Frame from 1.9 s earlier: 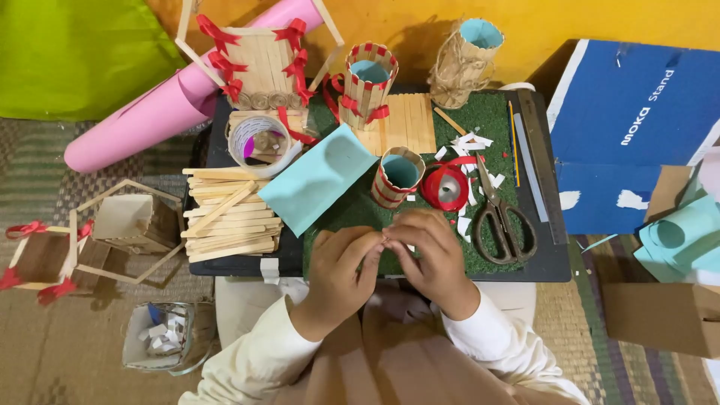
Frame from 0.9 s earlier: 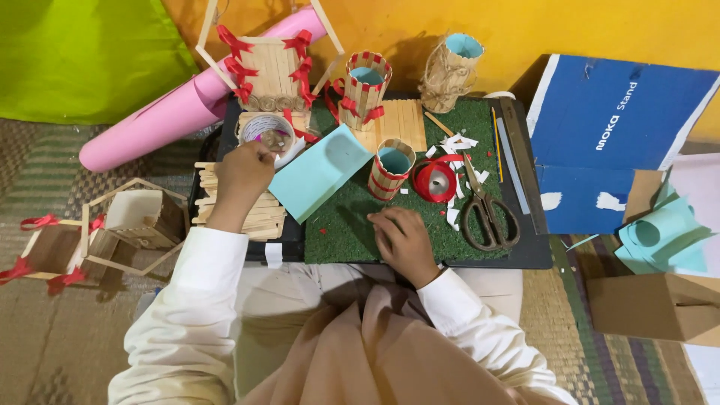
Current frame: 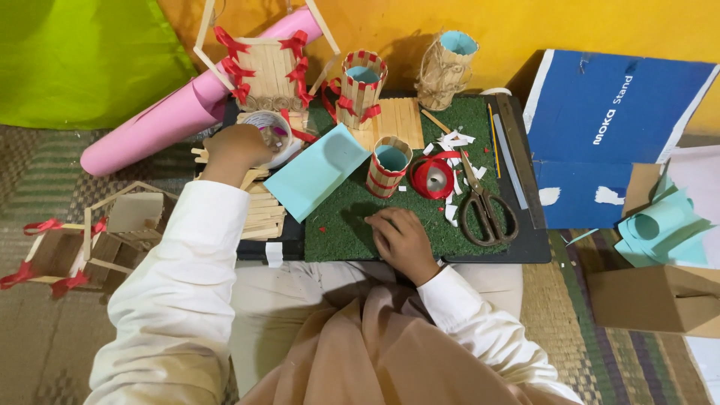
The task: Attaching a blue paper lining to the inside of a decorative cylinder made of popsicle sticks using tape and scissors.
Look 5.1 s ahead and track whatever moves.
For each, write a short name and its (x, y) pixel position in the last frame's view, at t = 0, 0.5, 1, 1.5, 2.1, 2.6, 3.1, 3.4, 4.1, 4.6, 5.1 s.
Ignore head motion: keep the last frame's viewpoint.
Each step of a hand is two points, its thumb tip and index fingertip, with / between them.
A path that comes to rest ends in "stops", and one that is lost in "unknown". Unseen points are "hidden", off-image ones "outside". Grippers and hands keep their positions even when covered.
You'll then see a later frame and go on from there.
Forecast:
folded light blue paper sheet: (316, 171) (316, 171) (316, 165) (358, 213) (358, 212) (339, 201) (338, 194) (338, 181) (339, 179) (338, 181) (355, 193)
popsicle stick cylinder with red bands: (388, 166) (388, 166) (388, 163) (464, 150) (391, 177) (394, 179) (395, 194) (397, 195) (395, 195) (395, 194) (419, 172)
left hand: (264, 148)/(252, 145) (267, 157)/(220, 134) (326, 194)/(320, 183) (336, 199)/(338, 176) (361, 212)/(353, 179) (400, 207)/(373, 154) (389, 202)/(375, 162) (385, 196)/(373, 152) (387, 197)/(370, 155) (385, 196)/(370, 157) (391, 216)/(361, 165)
right hand: (375, 223)/(366, 218) (377, 222)/(369, 213) (367, 183)/(417, 125) (452, 138)/(497, 121) (369, 195)/(402, 145) (404, 199)/(439, 127) (390, 204)/(382, 153) (392, 206)/(393, 153) (377, 203)/(387, 152) (378, 200)/(381, 160) (393, 182)/(406, 148)

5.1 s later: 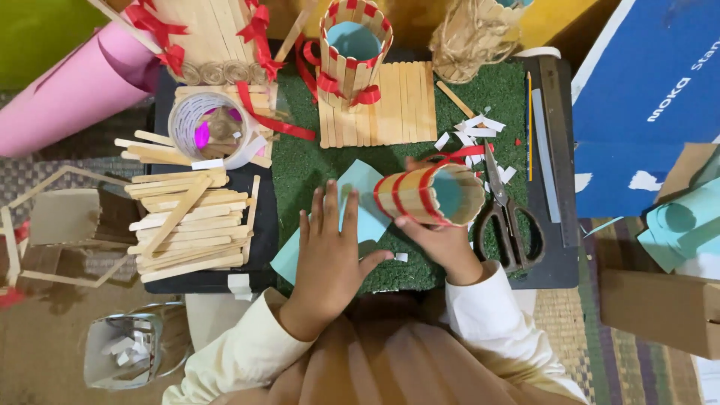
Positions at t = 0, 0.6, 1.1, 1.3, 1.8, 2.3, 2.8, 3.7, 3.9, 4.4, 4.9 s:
folded light blue paper sheet: (343, 223) (348, 231) (311, 229) (323, 222) (325, 222) (312, 217) (315, 211) (311, 206) (311, 205) (311, 210) (312, 217)
popsicle stick cylinder with red bands: (430, 196) (428, 179) (451, 184) (472, 191) (461, 197) (397, 219) (386, 230) (392, 244) (387, 243) (388, 240) (381, 235)
left hand: (389, 254)/(352, 189) (362, 262)/(369, 216) (317, 217)/(332, 200) (370, 238)/(380, 232) (369, 240)/(370, 199) (344, 224)/(360, 197) (350, 207)/(359, 196) (350, 199)/(356, 187) (352, 199)/(355, 186) (353, 203)/(357, 191) (356, 207)/(358, 199)
right hand: (394, 218)/(416, 171) (404, 204)/(417, 175) (419, 204)/(431, 186) (435, 201)/(458, 185) (418, 210)/(450, 173) (370, 258)/(402, 185) (372, 288)/(396, 186) (361, 270)/(377, 212) (361, 279)/(376, 206) (363, 265)/(374, 208) (391, 297)/(395, 192)

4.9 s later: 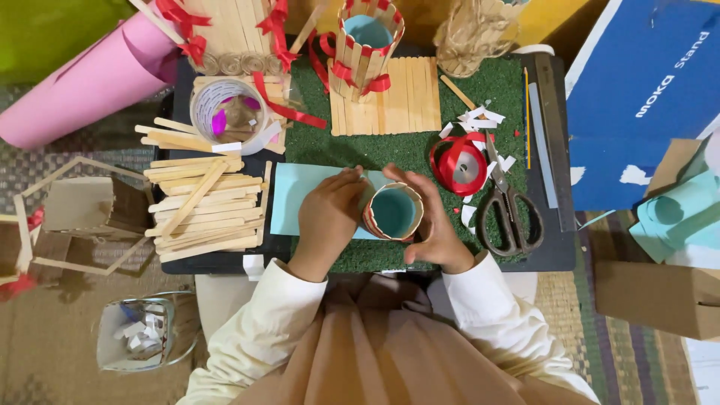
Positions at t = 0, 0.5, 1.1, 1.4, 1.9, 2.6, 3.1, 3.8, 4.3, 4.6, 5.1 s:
folded light blue paper sheet: (324, 198) (324, 200) (322, 199) (321, 198) (321, 198) (324, 200) (325, 199) (325, 198) (325, 198) (335, 202) (341, 203)
popsicle stick cylinder with red bands: (393, 210) (393, 215) (395, 214) (394, 215) (398, 208) (393, 210) (404, 203) (398, 204) (399, 206) (431, 157) (414, 133)
left hand: (366, 189)/(368, 182) (365, 190)/(369, 183) (364, 189)/(368, 186) (363, 189)/(368, 185) (363, 190)/(367, 186) (365, 192)/(367, 187) (365, 195)/(368, 188) (359, 190)/(368, 184) (360, 193)/(367, 185) (353, 189)/(364, 183) (314, 180)/(328, 165)
right hand: (403, 268)/(405, 171) (399, 273)/(409, 172) (395, 261)/(427, 171) (388, 269)/(435, 172) (375, 243)/(389, 202) (385, 242)/(426, 177) (382, 224)/(418, 177) (371, 240)/(405, 171) (371, 215)/(452, 175) (408, 165)/(487, 118) (384, 146)/(446, 92)

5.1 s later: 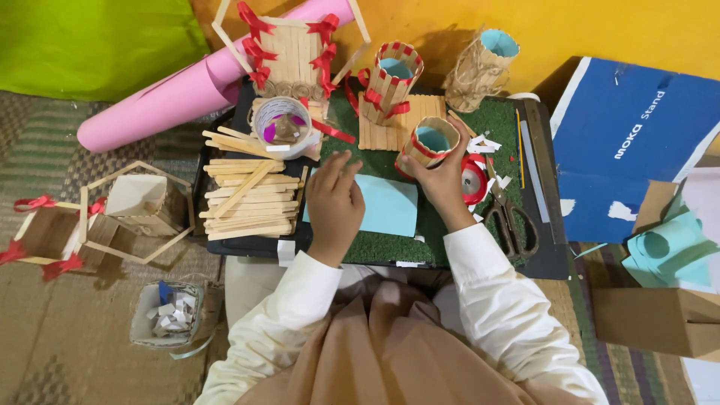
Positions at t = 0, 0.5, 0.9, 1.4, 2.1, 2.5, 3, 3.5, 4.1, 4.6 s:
roll of white double-sided tape: (282, 126) (286, 121) (380, 184) (394, 210) (370, 196) (365, 176) (358, 179) (367, 179) (374, 182) (374, 185)
dark-handled metal scissors: (504, 209) (504, 209) (504, 209) (504, 209) (510, 215) (574, 207) (465, 260) (457, 247) (451, 250) (450, 252)
left hand: (350, 175)/(362, 164) (309, 138)/(297, 133) (399, 219)/(390, 205) (406, 214)/(388, 205) (373, 186)/(377, 176) (374, 163)/(371, 159) (368, 168)/(369, 167) (376, 172)/(379, 169) (383, 179)/(387, 173) (384, 183)/(387, 175)
right hand: (403, 159)/(454, 116) (435, 162)/(516, 135) (410, 191)/(413, 178) (438, 204)/(441, 199) (505, 235)/(534, 227) (570, 227)/(571, 216) (490, 316)/(448, 265) (487, 289)/(440, 250) (480, 298)/(438, 254) (480, 304)/(442, 257)

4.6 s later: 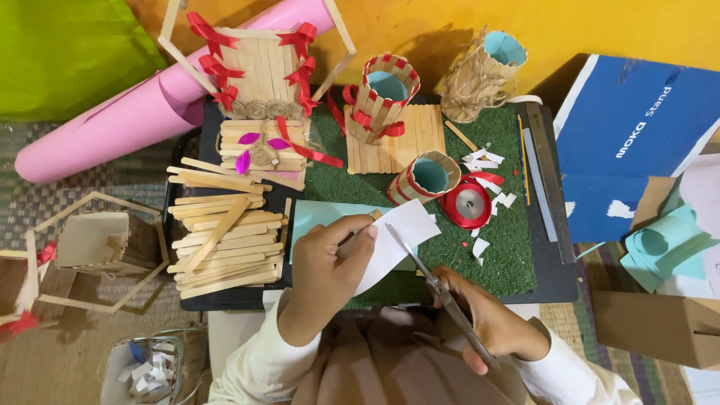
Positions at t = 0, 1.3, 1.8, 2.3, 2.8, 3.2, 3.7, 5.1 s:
roll of white double-sided tape: (360, 242) (341, 229) (345, 233) (370, 252) (371, 256) (367, 248) (243, 163) (256, 178)
dark-handled metal scissors: (447, 298) (455, 299) (452, 300) (445, 296) (439, 292) (448, 282) (441, 280) (496, 226)
small white piece of tape: hidden hidden hidden hidden hidden (423, 220) (419, 222) (393, 220)
left hand: (372, 235)/(374, 225) (353, 230)/(350, 220) (358, 231)/(356, 229) (385, 249)/(387, 241) (391, 249)/(392, 245) (383, 246)/(389, 236) (275, 182)/(264, 140) (378, 228)/(378, 213)
right hand: (489, 381)/(438, 301) (507, 379)/(433, 307) (506, 379)/(430, 309) (489, 374)/(421, 292) (473, 374)/(421, 290) (481, 368)/(432, 285) (428, 358)/(442, 284) (486, 257)/(519, 239)

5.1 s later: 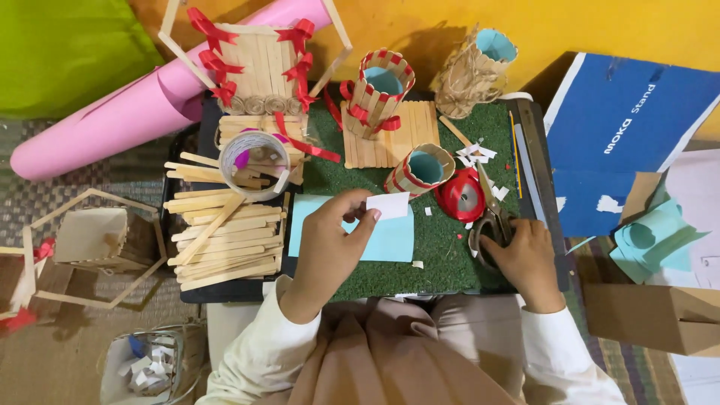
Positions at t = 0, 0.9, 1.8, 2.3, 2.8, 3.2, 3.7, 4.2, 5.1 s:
folded light blue paper sheet: (352, 227) (352, 227) (395, 160) (321, 152) (339, 149) (342, 148) (334, 163) (341, 204) (335, 165)
small white piece of tape: (388, 206) (431, 231) (597, 232) (383, 236) (389, 206) (390, 205) (391, 204) (406, 213) (397, 203)
left hand: (374, 213)/(373, 199) (362, 206)/(353, 179) (416, 302)/(404, 226) (363, 208)/(354, 165) (380, 228)/(368, 172) (382, 221)/(364, 174) (385, 217)/(372, 183) (387, 232)/(383, 208) (388, 216)/(371, 181)
right hand: (481, 245)/(514, 227) (449, 232)/(449, 230) (458, 243)/(582, 253) (394, 230)/(398, 221) (399, 202)/(403, 196) (398, 201)/(402, 195) (396, 203)/(403, 198) (400, 214)/(461, 171) (412, 199)/(419, 205)

